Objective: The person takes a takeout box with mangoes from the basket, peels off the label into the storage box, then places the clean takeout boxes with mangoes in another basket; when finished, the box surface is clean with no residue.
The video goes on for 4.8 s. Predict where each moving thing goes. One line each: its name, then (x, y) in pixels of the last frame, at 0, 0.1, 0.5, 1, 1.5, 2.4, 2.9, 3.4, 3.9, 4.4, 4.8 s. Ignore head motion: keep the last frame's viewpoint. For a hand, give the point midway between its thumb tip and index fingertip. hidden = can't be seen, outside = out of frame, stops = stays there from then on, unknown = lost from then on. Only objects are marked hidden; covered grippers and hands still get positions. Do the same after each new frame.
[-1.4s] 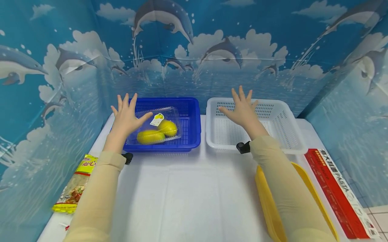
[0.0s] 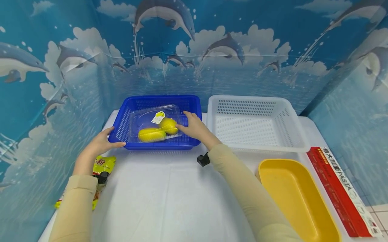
clear plastic takeout box with mangoes: (156, 124) (156, 124) (156, 124) (158, 124) (170, 115) (209, 183) (208, 178) stops
white and yellow label: (158, 118) (158, 118) (158, 118) (160, 117) (174, 105) (215, 176) (213, 170) stops
right hand: (185, 118) (185, 120) (186, 123) (186, 125) (205, 120) (253, 194) (247, 186) (246, 186) (246, 185) (246, 185) (246, 180)

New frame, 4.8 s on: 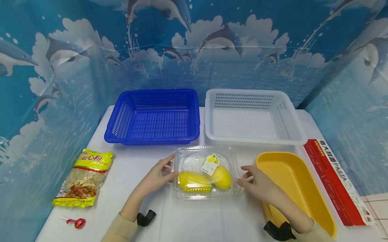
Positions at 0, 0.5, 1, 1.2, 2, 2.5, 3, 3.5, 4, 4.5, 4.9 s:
white and yellow label: (210, 165) (210, 165) (210, 166) (210, 166) (210, 166) (210, 166) (210, 166) (211, 165) (279, 173) (278, 192) (277, 192)
right hand: (244, 174) (221, 159) (217, 162) (218, 162) (220, 162) (219, 163) (218, 160) (222, 155) (286, 165) (283, 183) (285, 175)

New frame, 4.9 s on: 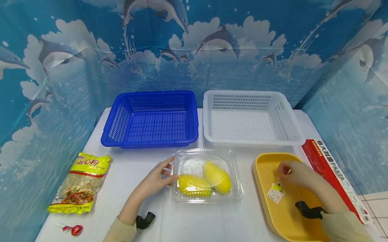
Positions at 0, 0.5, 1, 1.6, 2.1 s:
clear plastic takeout box with mangoes: (206, 175) (206, 175) (207, 178) (234, 116) (241, 123)
left hand: (182, 166) (182, 166) (184, 166) (207, 108) (224, 109)
right hand: (284, 176) (307, 130) stops

